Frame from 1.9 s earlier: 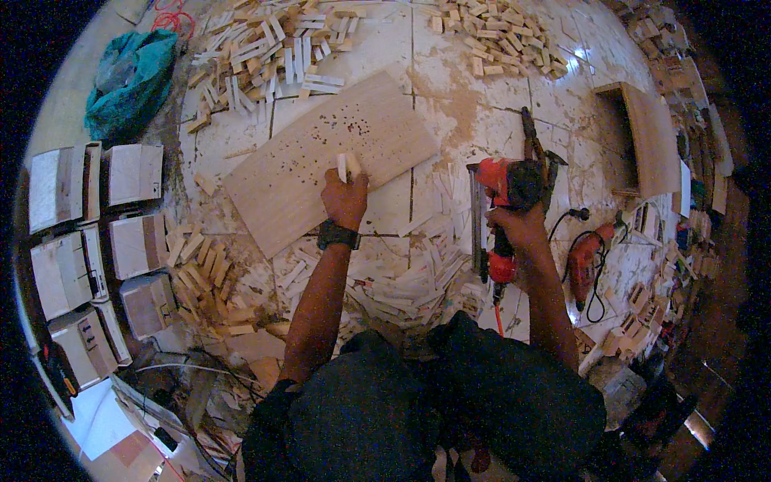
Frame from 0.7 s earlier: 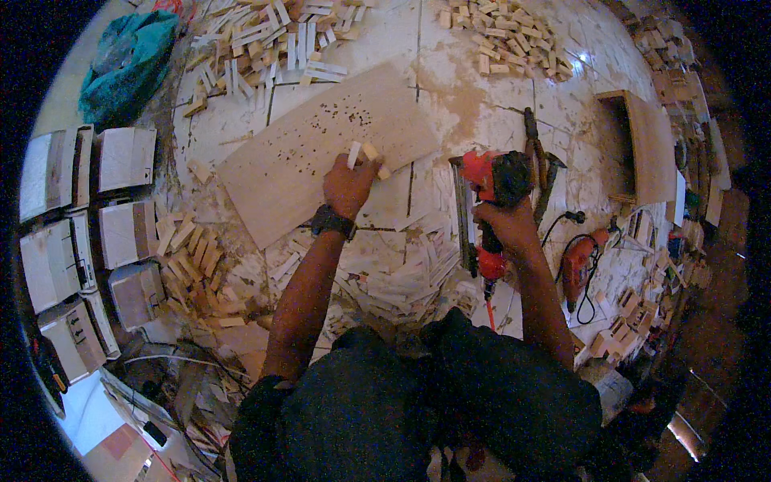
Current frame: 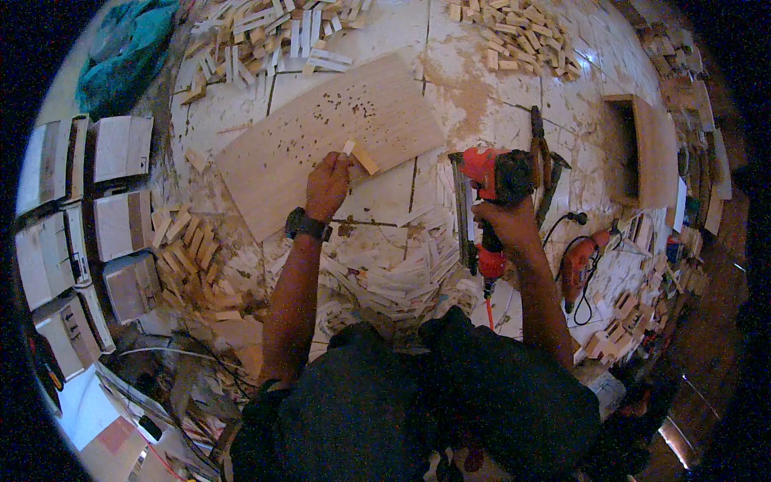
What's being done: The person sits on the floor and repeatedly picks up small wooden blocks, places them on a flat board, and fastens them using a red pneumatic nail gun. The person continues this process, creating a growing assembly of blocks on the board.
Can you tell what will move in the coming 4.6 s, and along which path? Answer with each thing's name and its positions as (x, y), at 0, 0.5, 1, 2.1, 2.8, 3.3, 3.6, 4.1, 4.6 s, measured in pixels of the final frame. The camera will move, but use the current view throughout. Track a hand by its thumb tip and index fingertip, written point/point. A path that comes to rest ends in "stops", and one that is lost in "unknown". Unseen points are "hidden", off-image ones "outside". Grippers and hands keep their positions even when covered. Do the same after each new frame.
red pneumatic nail gun: (494, 196) (461, 181) (464, 183) (420, 166) (401, 170) (401, 170) (424, 165) (503, 188) (496, 188)
thin white strip: (346, 152) (352, 149) (346, 151) (364, 150) (362, 153) (367, 150) (369, 149) (352, 157) (352, 157)
left hand: (354, 160)/(347, 161) (370, 156)/(353, 166) (360, 160)/(351, 167) (359, 151)/(358, 158) (365, 152)/(361, 160) (368, 158)/(363, 160) (367, 152)/(366, 156) (418, 222)/(408, 209) (375, 196)/(375, 193)
right hand: (475, 211)/(482, 185) (445, 197)/(447, 169) (449, 199)/(452, 175) (410, 183)/(410, 158) (389, 185)/(392, 169) (387, 185)/(384, 162) (409, 179)/(414, 161) (483, 200)/(493, 184) (476, 201)/(485, 182)

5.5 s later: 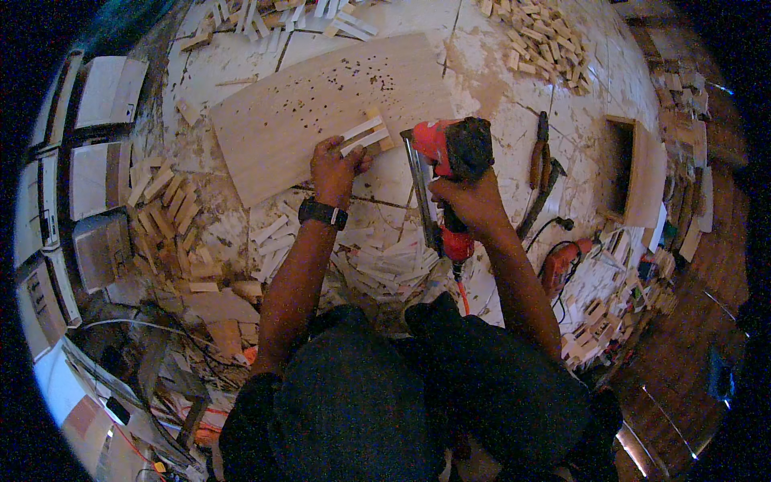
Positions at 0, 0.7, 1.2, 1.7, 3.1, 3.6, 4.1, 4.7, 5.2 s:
red pneumatic nail gun: (449, 170) (425, 164) (460, 162) (515, 189) (522, 195) (529, 192) (527, 200) stops
small tan wooden block: (379, 129) (379, 129) (382, 126) outside hidden hidden hidden hidden hidden
thin white strip: (360, 129) (360, 129) (362, 127) outside hidden hidden hidden hidden hidden
thin white strip: (365, 141) (367, 139) (368, 136) outside hidden hidden hidden hidden hidden
small tan wooden block: hidden hidden hidden hidden hidden hidden (369, 115) (382, 113) (386, 114)
left hand: (361, 150)/(341, 139) (367, 149)/(342, 142) (366, 146)/(345, 138) (342, 24)/(339, 19) (195, 206)/(191, 185) (279, 141)/(262, 131) (352, 116)/(336, 108) (375, 103)/(369, 89) (440, 171)/(450, 164)
right hand: (433, 184)/(438, 161) (409, 179)/(411, 152) (441, 175)/(446, 158) (501, 192)/(514, 180) (512, 200)/(520, 178) (515, 197)/(522, 182) (512, 206)/(521, 193) stops

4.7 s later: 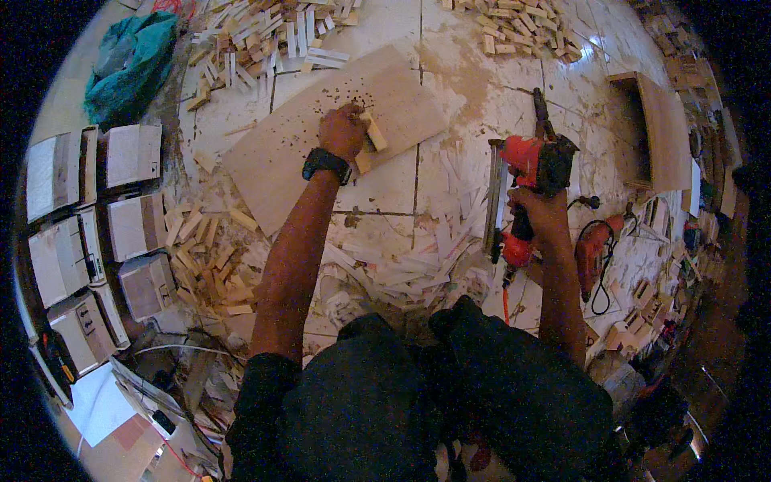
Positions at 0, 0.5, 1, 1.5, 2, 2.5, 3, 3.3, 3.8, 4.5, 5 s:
red pneumatic nail gun: (530, 183) (534, 182) (528, 179) (425, 171) (394, 167) (392, 168) (395, 165) (481, 150) (512, 180) (466, 166) (399, 173)
thin white strip: hidden hidden (389, 157) (346, 150) (345, 152) (344, 153) (348, 152) (341, 155) stops
left hand: (367, 122)/(359, 110) (443, 173)/(452, 164) (372, 169)/(372, 165) (336, 153)/(337, 156) (343, 153)/(342, 155) (344, 153)/(344, 155) (347, 151)/(343, 153) (344, 164)/(337, 153) (427, 195)/(411, 182) (354, 179)/(357, 183) (348, 169)/(352, 173)
right hand: (512, 194)/(518, 174) (515, 193)/(524, 176) (510, 193)/(518, 175) (415, 191)/(415, 161) (384, 189)/(383, 164) (380, 186)/(381, 167) (385, 178)/(387, 160) (461, 167)/(469, 146) (492, 192)/(497, 168) (456, 184)/(458, 160) (396, 192)/(388, 165)

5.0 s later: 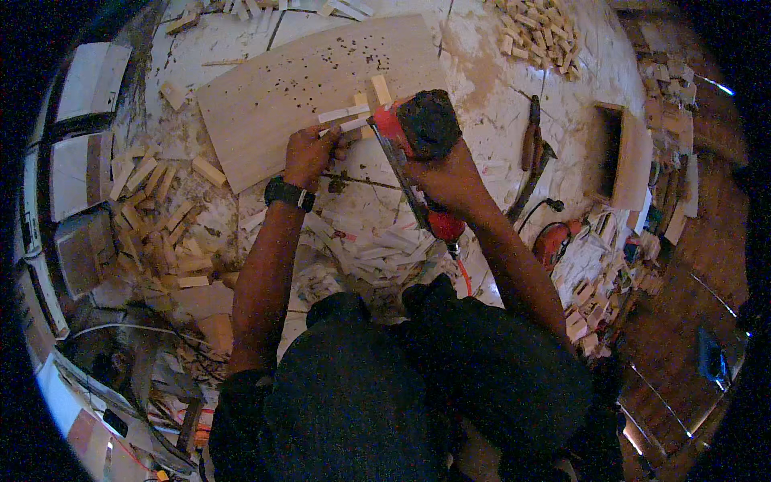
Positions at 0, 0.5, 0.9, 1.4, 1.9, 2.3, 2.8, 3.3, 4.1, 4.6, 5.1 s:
red pneumatic nail gun: (417, 146) (410, 143) (421, 144) (414, 149) (409, 145) (403, 143) (511, 157) (548, 197) (545, 204) (493, 131) (444, 105)
small tan wooden block: (363, 114) (363, 114) (363, 114) (363, 114) (363, 114) (363, 114) (351, 20) hidden hidden hidden hidden
left hand: (342, 129)/(343, 134) (342, 128)/(343, 136) (346, 132)/(348, 136) (335, 133)/(320, 130) (336, 131)/(320, 130) (332, 131)/(315, 125) (323, 51)/(307, 41) (386, 96)/(360, 77) (422, 175)/(424, 165) (367, 108)/(365, 109) (369, 116)/(368, 102)
right hand: (409, 164)/(406, 135) (392, 161)/(394, 135) (406, 160)/(407, 140) (398, 167)/(398, 139) (393, 165)/(395, 141) (387, 157)/(390, 126) (490, 165)/(503, 145) (538, 205)/(545, 183) (532, 211)/(539, 188) (485, 150)/(487, 117) (436, 122)/(432, 94)

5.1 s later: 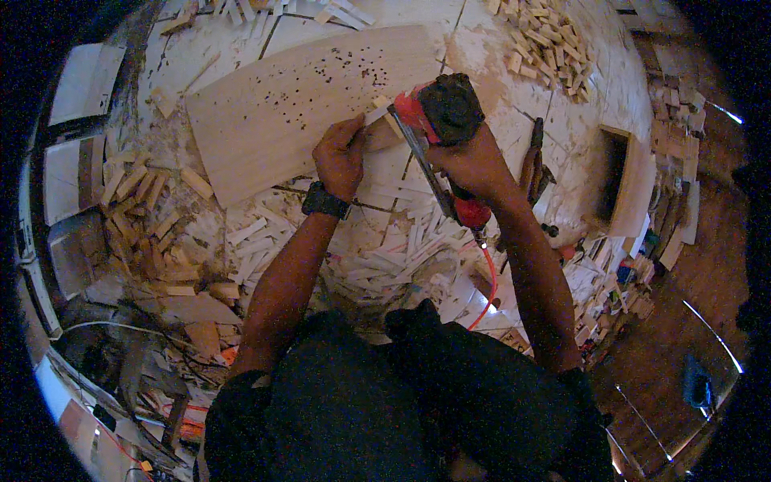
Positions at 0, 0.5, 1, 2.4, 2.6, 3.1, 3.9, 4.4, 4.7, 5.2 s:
red pneumatic nail gun: (440, 130) (437, 131) (437, 132) (428, 138) (470, 144) (515, 189) (513, 203) (508, 204) (500, 200) (485, 189)
thin white strip: hidden hidden hidden hidden hidden hidden hidden (280, 181) (346, 152) (353, 128)
left hand: (362, 133)/(362, 119) (367, 138)/(365, 126) (366, 138)/(366, 125) (365, 140)/(363, 124) (365, 138)/(364, 121) (309, 135)/(300, 117) (272, 226)/(273, 214) (289, 184)/(285, 173) (340, 157)/(337, 144) (353, 134)/(328, 118)
right hand: (429, 149)/(428, 117) (426, 150)/(423, 117) (425, 147)/(423, 118) (424, 156)/(418, 124) (454, 158)/(460, 134) (503, 197)/(514, 175) (499, 213)/(507, 194) (491, 218)/(499, 200) (486, 213)/(494, 191) (472, 206)/(479, 172)

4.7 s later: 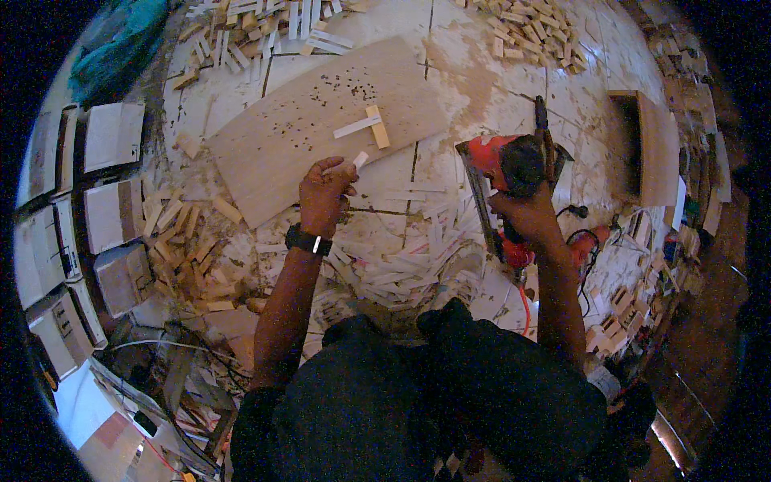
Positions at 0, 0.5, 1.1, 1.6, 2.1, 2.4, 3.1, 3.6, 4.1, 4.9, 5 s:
red pneumatic nail gun: (505, 183) (483, 173) (444, 159) (422, 150) (415, 150) (423, 144) (530, 175) (524, 173) (525, 180) (438, 155) (435, 154)
thin white strip: (354, 165) (358, 143) (363, 138) (365, 139) (364, 139) (367, 135) hidden hidden hidden hidden hidden
small tan wooden block: hidden hidden hidden hidden hidden hidden hidden (308, 135) (359, 139) stops
left hand: (348, 171)/(346, 160) (357, 148)/(334, 138) (360, 143)/(335, 137) (364, 145)/(343, 137) (362, 144)/(338, 137) (362, 143)/(342, 137) (221, 145)/(209, 151) (312, 132)/(297, 128) (394, 184)/(391, 172) (348, 146)/(343, 147) (352, 147)/(347, 149)
right hand: (493, 198)/(498, 175) (473, 192)/(474, 158) (437, 182)/(434, 150) (411, 169)/(410, 144) (403, 167)/(399, 139) (411, 159)/(408, 132) (515, 188)/(518, 162) (510, 184)/(518, 165) (512, 190)/(519, 166) (435, 181)/(430, 143) (431, 178)/(426, 140)

